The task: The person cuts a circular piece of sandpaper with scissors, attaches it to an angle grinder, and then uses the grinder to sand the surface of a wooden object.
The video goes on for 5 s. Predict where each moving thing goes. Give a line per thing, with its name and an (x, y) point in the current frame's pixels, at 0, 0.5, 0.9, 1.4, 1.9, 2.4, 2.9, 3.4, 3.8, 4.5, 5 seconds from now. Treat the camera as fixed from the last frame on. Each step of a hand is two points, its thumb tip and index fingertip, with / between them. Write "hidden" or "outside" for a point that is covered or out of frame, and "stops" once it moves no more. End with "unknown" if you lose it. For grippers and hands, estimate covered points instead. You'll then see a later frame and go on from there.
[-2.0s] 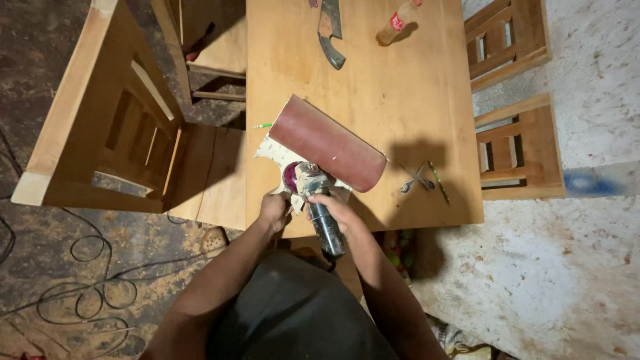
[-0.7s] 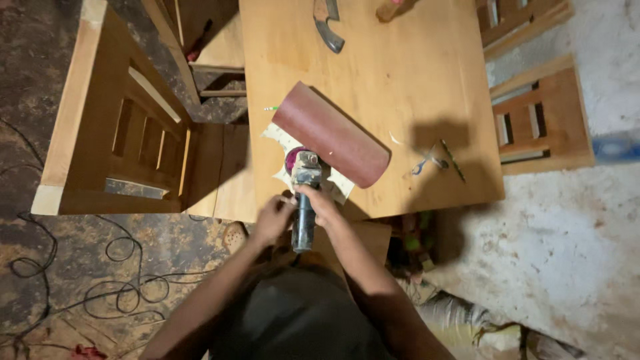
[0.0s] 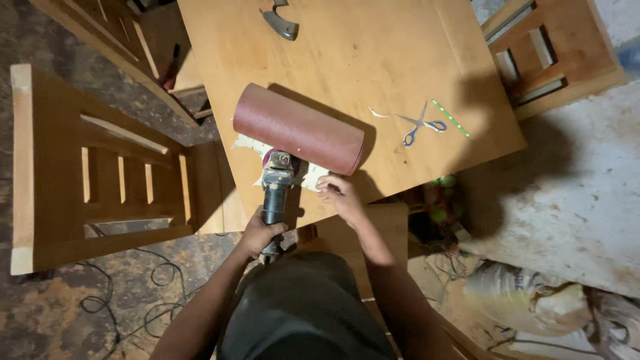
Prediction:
roll of red sandpaper: (298, 130) (325, 111) (330, 36) (339, 89) (332, 58) (325, 110) stops
green pencil: (247, 115) (247, 115) (247, 115) (257, 111) (270, 106) (278, 141) (282, 131) (266, 138) (268, 133) (318, 169) (309, 187)
left hand: (284, 227)/(277, 208) (287, 229)/(279, 210) (289, 223)/(280, 203) (287, 225)/(282, 201) (291, 229)/(277, 211) (285, 224)/(268, 205) (284, 224)/(276, 205) (281, 224)/(271, 204) (281, 225)/(268, 206) (272, 229)/(265, 213) (274, 221)/(270, 208)
right hand: (324, 190)/(319, 182) (340, 159)/(348, 139) (254, 110)/(254, 105) (243, 94)/(243, 93) (258, 83)/(264, 82) (268, 139)/(269, 137) (266, 143)/(267, 147) (257, 142)/(264, 145) (260, 137)/(269, 137) (304, 163)/(302, 164) (304, 181)/(301, 176)

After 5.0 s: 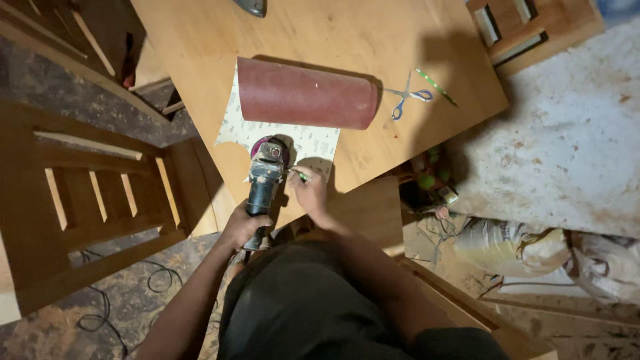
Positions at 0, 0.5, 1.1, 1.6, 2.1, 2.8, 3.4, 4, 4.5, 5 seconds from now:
angle grinder: (263, 187) (263, 180) (259, 178) (259, 179) (251, 189) (253, 201) (255, 195) (261, 193) (196, 115) (216, 63)
green pencil: (301, 175) (304, 171) (303, 172) (318, 165) (228, 147) (218, 153) (267, 141) (325, 126) (366, 139) (367, 126)
left hand: (269, 221)/(263, 207) (264, 218)/(263, 196) (255, 215)/(255, 193) (256, 216)/(259, 190) (263, 218)/(257, 197) (271, 225)/(263, 211) (267, 225)/(259, 206) (266, 228)/(263, 205) (220, 152)/(208, 142) (225, 92)/(221, 87)
right hand: (294, 173)/(290, 168) (296, 173)/(292, 172) (298, 174)/(296, 171) (311, 165)/(308, 161) (216, 155)/(216, 154) (219, 162)/(224, 158) (222, 151)/(226, 145) (311, 125)/(308, 128) (365, 140)/(365, 139) (365, 121)/(367, 118)

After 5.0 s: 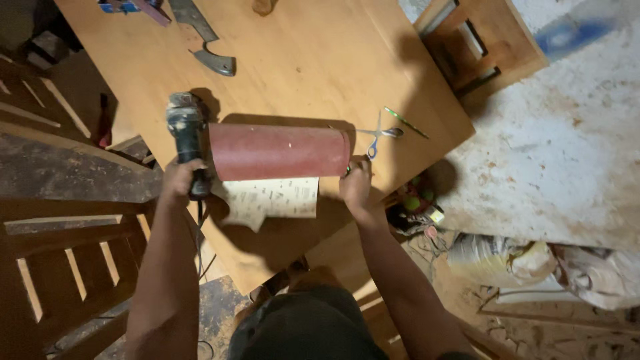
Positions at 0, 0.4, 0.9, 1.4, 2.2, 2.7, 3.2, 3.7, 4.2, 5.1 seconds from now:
angle grinder: (189, 140) (179, 137) (172, 181) stops
roll of red sandpaper: (279, 152) (279, 152) (279, 152) (278, 163) (276, 177) stops
green pencil: (348, 171) (347, 184) stops
blue-handled scissors: (378, 133) (378, 133) (384, 137) (347, 228) (318, 269) (312, 254) (313, 259) (312, 255) stops
left hand: (201, 166)/(197, 160) (196, 168)/(177, 164) (201, 209)/(201, 219) (269, 249)/(274, 245) (288, 265)/(294, 258) (285, 262)/(289, 256) (282, 259)/(288, 255) (286, 259)/(291, 255) (286, 259)/(290, 257) (291, 253)/(294, 251)
right hand: (345, 168)/(346, 165) (366, 159)/(365, 154) (386, 153)/(392, 143) (351, 247)/(342, 237) (321, 283)/(312, 273) (310, 270)/(305, 262) (314, 283)/(311, 272) (306, 276)/(306, 269) (305, 271)/(304, 268) (304, 271)/(303, 263)

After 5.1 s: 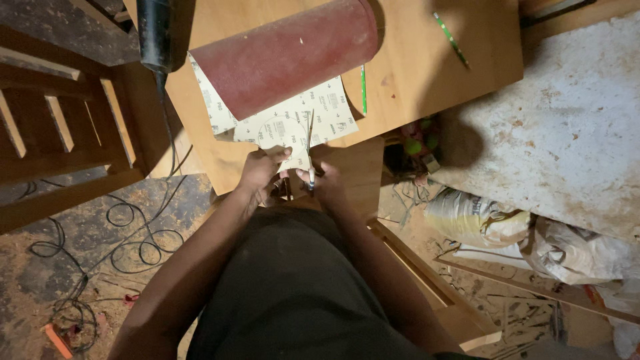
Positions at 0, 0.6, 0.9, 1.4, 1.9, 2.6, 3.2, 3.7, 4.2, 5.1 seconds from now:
roll of red sandpaper: (285, 58) (284, 56) (284, 60) (284, 57) (288, 74) (283, 73) (285, 72) (285, 72) (290, 64) (290, 73)
blue-handled scissors: (310, 159) (310, 158) (311, 155) (309, 153) (308, 161) (304, 158) (304, 160) (303, 159) (299, 162) (293, 162)
left hand: (289, 149)/(293, 150) (290, 151)/(292, 152) (289, 153)/(292, 155) (281, 154)/(285, 156) (276, 166)/(283, 168) (278, 164)/(278, 168) (279, 162)/(281, 160) (280, 162)/(284, 162) (265, 166)/(265, 166) (263, 166)/(256, 172)

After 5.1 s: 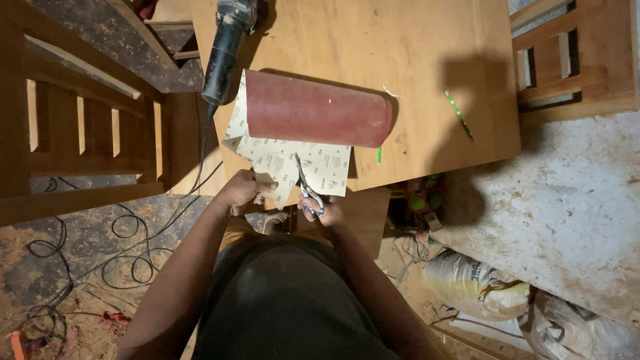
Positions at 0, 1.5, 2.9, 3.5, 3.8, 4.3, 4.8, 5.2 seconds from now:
blue-handled scissors: (305, 187) (309, 179) (308, 180) (306, 172) (307, 171) (304, 167) (299, 164) (299, 162)
left hand: (277, 186)/(268, 191) (279, 186)/(283, 185) (279, 166)/(273, 171) (275, 165)/(270, 164) (275, 166)/(270, 166) (272, 161)/(271, 164) (270, 166)/(268, 173) (269, 163)/(265, 173)
right hand: (305, 199)/(303, 197) (312, 184)/(308, 188) (310, 191)/(304, 191) (310, 184)/(306, 183) (310, 185)/(305, 183) (308, 179)/(303, 179) (302, 172)/(300, 176) (305, 173)/(301, 173)

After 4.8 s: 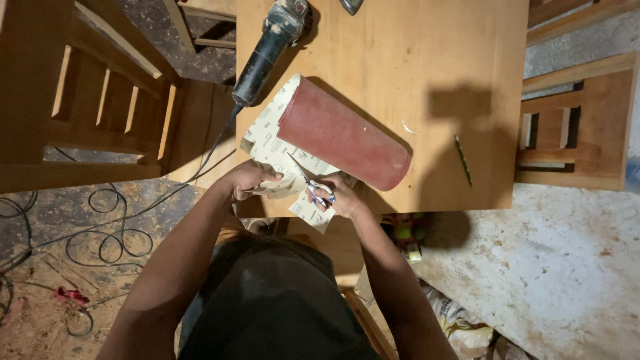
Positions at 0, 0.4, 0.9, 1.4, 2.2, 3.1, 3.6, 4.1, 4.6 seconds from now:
roll of red sandpaper: (344, 134) (344, 133) (347, 132) (348, 131) (344, 131) (346, 133) (356, 128) (365, 126) (346, 132)
blue-handled scissors: (310, 182) (311, 181) (309, 176) (307, 173) (307, 170) (300, 172) (296, 178) (299, 167) (297, 157)
left hand: (280, 178)/(276, 184) (280, 176)/(273, 184) (278, 170)/(279, 175) (280, 170)/(280, 175) (277, 162)/(282, 172) (230, 178)/(256, 173) (274, 183)/(267, 162) (272, 152)/(267, 146) (263, 151)/(274, 145)
right hand: (312, 190)/(309, 194) (315, 193)/(310, 191) (312, 189)/(311, 190) (309, 183)/(309, 188) (308, 182)/(307, 183) (297, 183)/(299, 184) (287, 177)/(285, 178) (288, 171)/(289, 168) (292, 163)/(290, 163)

